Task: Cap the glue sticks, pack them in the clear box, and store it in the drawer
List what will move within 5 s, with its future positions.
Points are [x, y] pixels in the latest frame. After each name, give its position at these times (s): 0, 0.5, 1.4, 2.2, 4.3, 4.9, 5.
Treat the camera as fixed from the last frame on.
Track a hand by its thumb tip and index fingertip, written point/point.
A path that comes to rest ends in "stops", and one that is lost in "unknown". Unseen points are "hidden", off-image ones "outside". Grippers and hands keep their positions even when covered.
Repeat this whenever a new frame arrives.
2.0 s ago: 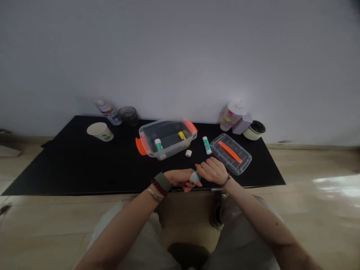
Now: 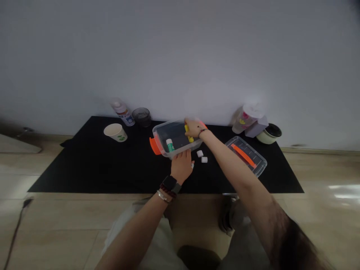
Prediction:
green glue stick: [171, 148] [171, 148] [171, 148] [171, 148] [210, 177] [215, 185] [191, 164]
yellow glue stick: [190, 135] [213, 172] [204, 167] [209, 157] [205, 159] stops
yellow glue stick cap: [187, 127] [203, 141] [228, 162] [225, 158] hidden [232, 164] [232, 164]
white glue stick cap: [169, 142] [169, 142] [169, 142] [169, 142] [218, 167] [233, 166] [236, 165]
left hand: [192, 161]/[190, 150] [217, 179]/[216, 177] [205, 173]/[203, 170] [208, 165]/[208, 158] [214, 178]/[211, 182] [210, 180]/[208, 194] [190, 168]/[186, 170]

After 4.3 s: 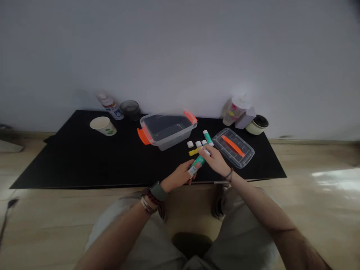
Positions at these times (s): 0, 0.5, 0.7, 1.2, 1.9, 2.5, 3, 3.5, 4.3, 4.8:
green glue stick: [197, 164] [201, 171] [181, 154] [182, 150] [199, 157] [199, 157] [199, 157] [199, 157] [192, 154] [212, 163]
white glue stick cap: [204, 154] [221, 154] [224, 154] [221, 150] [221, 150] [221, 150] [221, 150] [221, 150] [220, 150] [222, 142]
left hand: [201, 165]/[200, 170] [197, 167]/[196, 181] [180, 159]/[176, 161] [181, 154]/[175, 150] [166, 133]/[173, 154] [177, 138]/[182, 156] [183, 136]/[183, 155] [184, 158]/[181, 154] [181, 156]/[177, 155] [198, 156]/[195, 156]

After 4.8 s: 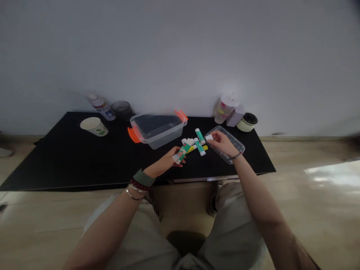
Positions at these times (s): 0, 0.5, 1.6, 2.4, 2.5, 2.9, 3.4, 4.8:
green glue stick: [183, 151] [187, 157] [190, 160] [186, 166] [187, 167] [190, 159] [180, 145] [153, 142]
white glue stick cap: [209, 138] [195, 150] hidden hidden hidden hidden [189, 142] hidden
left hand: [186, 152]/[184, 153] [189, 156]/[187, 163] [193, 163]/[190, 159] [192, 158]/[192, 169] [192, 158]/[191, 167] [191, 163]/[188, 160] [183, 147]/[183, 141] [157, 125]/[157, 128]
right hand: [207, 142]/[209, 139] [194, 152]/[193, 148] [191, 148]/[191, 156] [189, 154]/[190, 159] [190, 152]/[191, 158] [190, 151]/[190, 156] [191, 147]/[190, 139] [194, 147]/[192, 144]

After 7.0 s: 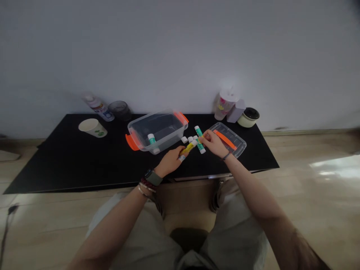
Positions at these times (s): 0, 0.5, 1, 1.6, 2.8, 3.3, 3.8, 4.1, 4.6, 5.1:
green glue stick: [200, 146] [200, 146] [200, 146] [200, 146] [200, 146] [200, 146] [200, 146] [200, 146] [191, 143] [163, 147]
yellow glue stick: [188, 149] [189, 153] [189, 150] [195, 156] [165, 125] [159, 133] [157, 137] [156, 141] stops
yellow glue stick cap: [201, 140] [195, 150] [196, 146] [200, 149] [167, 117] [160, 131] [156, 134] [153, 136] stops
left hand: [187, 153]/[187, 150] [191, 153]/[188, 161] [194, 150]/[191, 153] [202, 158]/[198, 163] [167, 127]/[165, 125] [168, 135]/[163, 137] [167, 130]/[162, 130] [186, 146]/[182, 148] [189, 164]/[188, 165] [183, 146]/[185, 145]
right hand: [199, 138]/[203, 139] [193, 145]/[199, 152] [197, 136]/[199, 150] [201, 140]/[193, 137] [200, 135]/[199, 128] [197, 136]/[197, 128] [201, 136]/[201, 133] [201, 144]/[204, 141] [202, 150]/[202, 144] [191, 144]/[192, 146]

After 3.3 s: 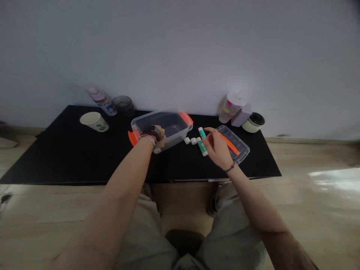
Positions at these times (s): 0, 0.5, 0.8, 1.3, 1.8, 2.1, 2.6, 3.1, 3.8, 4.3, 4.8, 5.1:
green glue stick: [202, 147] [202, 147] [202, 147] [200, 146] [182, 150] [189, 156] [190, 153] [188, 153] [190, 163] [189, 160] [191, 158] [191, 163]
yellow glue stick: [163, 133] [161, 137] [160, 140] stops
yellow glue stick cap: [163, 130] [159, 133] [157, 135] stops
white glue stick cap: [193, 141] [193, 141] [193, 141] [193, 141] [193, 141] [195, 141] [200, 143] [199, 140] [198, 156] hidden hidden hidden
left hand: [172, 135]/[166, 136] [171, 129]/[166, 130] [190, 148]/[186, 150] [191, 167]/[190, 168] [187, 148]/[188, 147] [193, 161]/[189, 160] [193, 158]/[192, 156] [191, 150]/[190, 153] [196, 161]/[193, 167] [194, 162]/[195, 158] [194, 162]/[191, 157] [197, 160]/[196, 167]
right hand: [203, 139]/[203, 131] [206, 139]/[206, 136] [204, 147]/[208, 144] [204, 152]/[206, 146] [195, 146]/[195, 149] [199, 142]/[194, 136] [199, 144]/[198, 138] [199, 141]/[199, 138] [198, 151]/[199, 154] [195, 147]/[196, 152] [194, 144]/[196, 153] [195, 149]/[199, 155]

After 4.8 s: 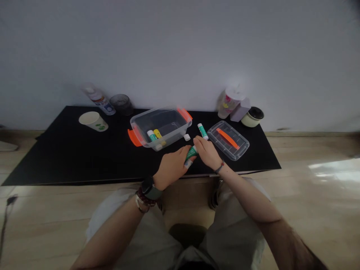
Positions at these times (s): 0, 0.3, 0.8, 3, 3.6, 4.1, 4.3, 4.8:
green glue stick: [191, 153] [191, 157] [188, 159] hidden [158, 136] stops
white glue stick cap: hidden hidden [197, 147] hidden [155, 131] stops
white glue stick cap: [187, 137] [187, 137] [187, 137] [187, 137] [186, 137] [196, 137] [191, 141] [190, 139]
left hand: [194, 157]/[191, 152] [197, 155]/[196, 161] [192, 148]/[198, 158] unknown
right hand: [194, 139]/[196, 148] [195, 144]/[199, 150] [197, 141]/[196, 147] [203, 132]/[204, 135] [189, 144]/[183, 138] [193, 140]/[191, 139] [190, 144]/[192, 138] [197, 131]/[198, 132]

